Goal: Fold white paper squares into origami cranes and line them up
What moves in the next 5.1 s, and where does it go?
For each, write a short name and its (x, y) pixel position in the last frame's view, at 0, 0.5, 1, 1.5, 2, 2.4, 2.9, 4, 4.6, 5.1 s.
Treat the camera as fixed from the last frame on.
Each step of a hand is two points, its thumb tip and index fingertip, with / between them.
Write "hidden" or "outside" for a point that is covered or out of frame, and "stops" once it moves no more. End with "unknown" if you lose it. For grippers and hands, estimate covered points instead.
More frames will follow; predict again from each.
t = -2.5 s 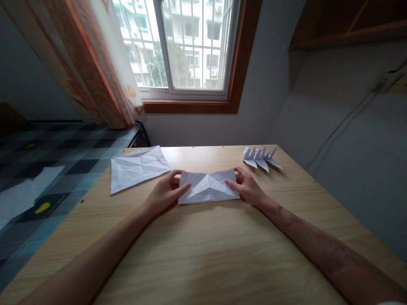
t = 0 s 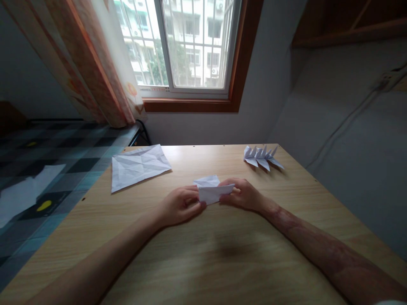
white origami paper, partly folded: (210, 190) (208, 188) (209, 189) (209, 187) (209, 186) (210, 192) (213, 182) (203, 177) (213, 181) (212, 188)
left hand: (206, 204)/(205, 211) (198, 196)/(192, 199) (202, 200)/(207, 183) (203, 200)/(203, 181) (204, 202)/(200, 174) (203, 202)/(204, 183) (205, 202)/(206, 197) (188, 176)/(187, 177) (186, 183)/(183, 186) (208, 210)/(215, 196)
right hand: (221, 199)/(220, 191) (221, 193)/(214, 179) (217, 198)/(210, 180) (221, 189)/(213, 176) (222, 190)/(216, 171) (224, 184)/(222, 184) (230, 173)/(229, 174) (229, 177)/(229, 168) (231, 173)/(233, 172) (226, 180)/(228, 179)

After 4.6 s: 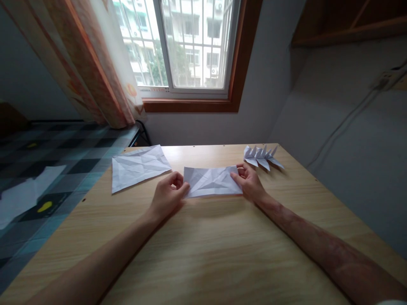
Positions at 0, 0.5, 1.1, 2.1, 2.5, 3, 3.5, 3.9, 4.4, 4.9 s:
white origami paper, partly folded: (213, 181) (212, 188) (207, 191) (208, 192) (211, 198) (207, 192) (206, 187) (208, 182) (214, 190) (209, 196)
left hand: (186, 183)/(183, 186) (208, 210)/(215, 197) (206, 206)/(211, 189) (207, 204)/(210, 194) (204, 209)/(210, 202) (211, 218)/(205, 205) (198, 208)/(200, 209) (202, 185)/(202, 189) (198, 193)/(204, 186) (203, 201)/(209, 189)
right hand: (230, 173)/(233, 172) (226, 181)/(228, 179) (219, 201)/(207, 185) unknown

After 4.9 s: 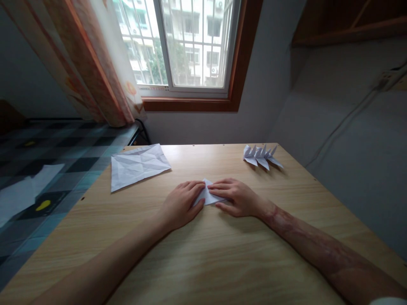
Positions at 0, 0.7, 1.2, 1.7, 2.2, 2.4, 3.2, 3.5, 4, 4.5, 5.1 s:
left hand: (203, 200)/(209, 188) (202, 201)/(211, 190) (205, 205)/(211, 192) (207, 204)/(210, 193) (207, 205)/(210, 193) (205, 202)/(209, 192) (199, 195)/(201, 192) (198, 194)/(198, 195) (199, 186)/(199, 189) (190, 193)/(197, 194) (201, 197)/(204, 192)
right hand: (218, 204)/(206, 195) (215, 202)/(205, 184) (222, 198)/(216, 199) (228, 208)/(241, 214) (234, 209)/(253, 220) (229, 199)/(226, 197) (220, 194)/(210, 185) (218, 197)/(210, 186) (211, 195)/(208, 189) (220, 194)/(208, 186) (214, 198)/(210, 192)

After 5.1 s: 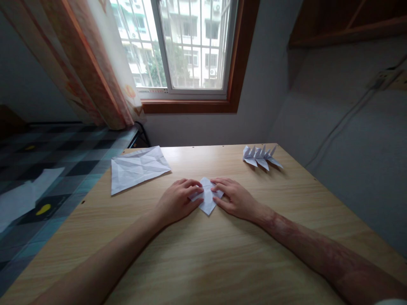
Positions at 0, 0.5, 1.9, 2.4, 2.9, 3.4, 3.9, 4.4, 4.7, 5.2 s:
left hand: (201, 198)/(204, 194) (206, 206)/(202, 192) (202, 197)/(206, 196) (205, 200)/(207, 196) (203, 201)/(209, 189) (203, 203)/(210, 198) (204, 205)/(213, 201) (203, 204)/(213, 201) (204, 205)/(214, 201) (204, 203)/(209, 193)
right hand: (215, 199)/(211, 193) (217, 196)/(215, 196) (218, 193)/(219, 181) (220, 193)/(218, 186) (213, 204)/(203, 192) (207, 215)/(203, 185) (212, 223)/(206, 187) (217, 243)/(214, 210) (214, 227)/(209, 195) (211, 210)/(205, 183)

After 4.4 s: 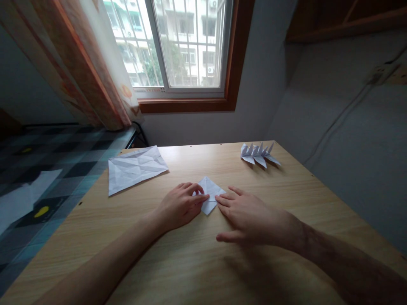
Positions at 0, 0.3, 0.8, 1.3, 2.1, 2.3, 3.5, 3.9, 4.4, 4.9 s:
left hand: (201, 203)/(211, 200) (201, 203)/(212, 199) (201, 201)/(207, 192) (198, 194)/(198, 185) (195, 193)/(199, 191) (198, 193)/(197, 189) (207, 213)/(212, 202) (209, 214)/(206, 200) (198, 204)/(205, 200) (199, 203)/(205, 200)
right hand: (214, 241)/(212, 209) (211, 226)/(206, 194) (209, 208)/(203, 182) (211, 200)/(203, 182) unknown

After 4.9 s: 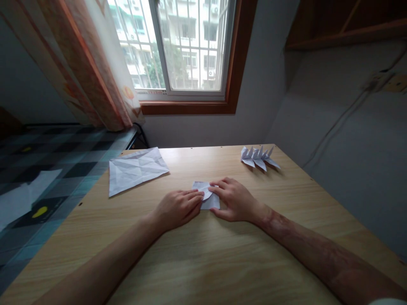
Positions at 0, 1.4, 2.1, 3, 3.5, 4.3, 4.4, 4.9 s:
left hand: (200, 206)/(205, 202) (209, 202)/(210, 197) (205, 205)/(214, 201) (199, 199)/(203, 183) (200, 198)/(192, 191) (200, 197)/(205, 198) (199, 197)/(206, 193) (199, 199)/(209, 189)
right hand: (212, 211)/(207, 191) (214, 189)/(212, 185) (215, 193)/(214, 183) (211, 203)/(202, 201) (212, 202)/(205, 200) (212, 203)/(205, 201) (212, 203)/(204, 201) (212, 206)/(204, 203)

